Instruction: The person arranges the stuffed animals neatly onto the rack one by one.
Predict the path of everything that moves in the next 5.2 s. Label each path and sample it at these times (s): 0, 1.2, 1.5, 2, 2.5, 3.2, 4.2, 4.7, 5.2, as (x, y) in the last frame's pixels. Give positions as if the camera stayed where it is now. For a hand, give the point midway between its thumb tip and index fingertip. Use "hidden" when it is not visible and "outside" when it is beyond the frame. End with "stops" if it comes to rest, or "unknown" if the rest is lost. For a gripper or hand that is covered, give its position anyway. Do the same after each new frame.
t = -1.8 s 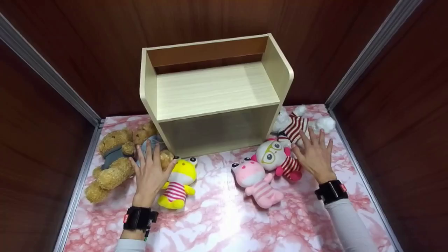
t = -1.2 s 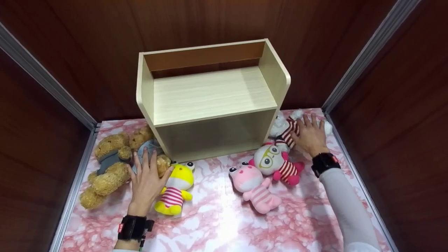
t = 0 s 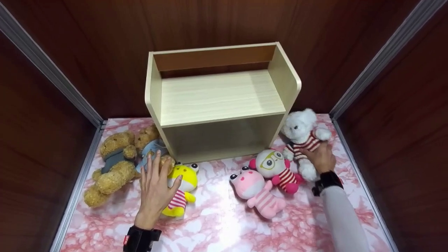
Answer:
white teddy bear in red striped sweater: (305, 143) (316, 148) (308, 153) (275, 164) (248, 165) (239, 138) (242, 133) (244, 130) (245, 130)
left hand: (178, 166) (216, 165) (235, 161) (254, 162) (238, 158) (229, 158) (232, 171) (241, 156) (240, 158)
right hand: (314, 145) (315, 150) (307, 155) (277, 164) (261, 162) (250, 135) unknown

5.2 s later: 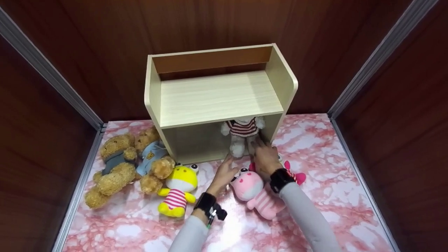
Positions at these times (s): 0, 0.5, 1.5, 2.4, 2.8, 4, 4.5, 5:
brown teddy bear in light blue hoodie: (152, 156) (152, 156) (152, 156) (153, 156) (154, 159) (152, 168) (155, 171) (170, 173)
left hand: (239, 158) (206, 163) (145, 143) (160, 162) (156, 160) (138, 166) (142, 166) (157, 168)
right hand: (256, 146) (275, 148) (310, 147) (307, 150) (305, 150) (304, 149) (301, 151) (295, 153)

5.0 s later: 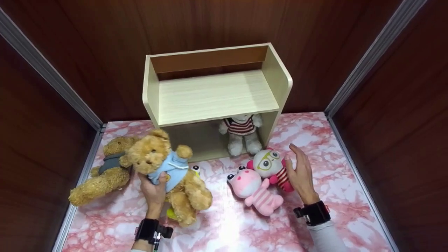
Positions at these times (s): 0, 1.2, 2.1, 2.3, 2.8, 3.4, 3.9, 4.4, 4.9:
brown teddy bear in light blue hoodie: (169, 171) (210, 172) (216, 166) (219, 162) (217, 162) (208, 162) (203, 160) (205, 152) (212, 137)
left hand: (156, 166) (204, 166) (209, 157) (207, 159) (211, 166) (207, 165) (202, 164) (202, 156) (208, 138)
right hand: (291, 150) (238, 158) (231, 157) (236, 153) (236, 153) (238, 142) (240, 144) stops

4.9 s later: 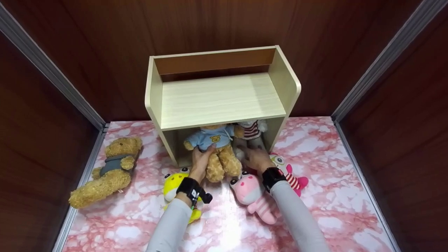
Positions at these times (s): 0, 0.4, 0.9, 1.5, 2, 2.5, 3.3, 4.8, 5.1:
brown teddy bear in gray-green shirt: (113, 168) (113, 168) (113, 168) (113, 168) (113, 168) (113, 168) (113, 168) (117, 181) (120, 182)
left hand: (212, 142) (217, 138) (217, 132) (215, 138) (212, 142) (205, 150) (135, 153) (121, 186) (121, 185)
right hand: (243, 151) (243, 151) (243, 151) (243, 152) (242, 152) (241, 152) (250, 148) (263, 156) (264, 157)

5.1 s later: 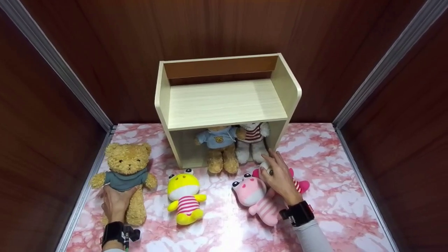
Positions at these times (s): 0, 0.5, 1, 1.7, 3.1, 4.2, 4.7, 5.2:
brown teddy bear in gray-green shirt: (125, 181) (121, 179) (127, 173) (171, 173) (191, 171) (205, 152) (199, 143) (199, 142)
left hand: (127, 184) (124, 177) (130, 169) (171, 168) (191, 171) (205, 154) (198, 144) (195, 141)
right hand: (265, 159) (262, 159) (262, 159) (249, 160) (224, 152) (226, 157) stops

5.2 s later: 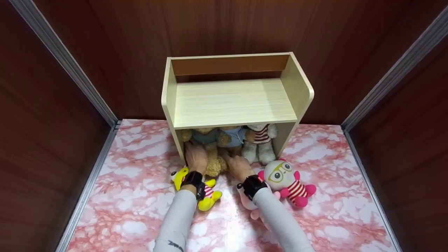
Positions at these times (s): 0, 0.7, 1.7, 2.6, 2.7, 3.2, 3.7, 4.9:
yellow frog plush in striped shirt: (199, 189) (199, 189) (199, 189) (196, 192) (196, 191) (195, 191) (194, 192) (230, 185)
left hand: (200, 140) (219, 147) (220, 155) (190, 172) (186, 174) (180, 179) (184, 181) (228, 173)
right hand: (229, 159) (227, 160) (224, 161) (264, 166) (269, 167) (285, 173) (288, 175) (248, 188)

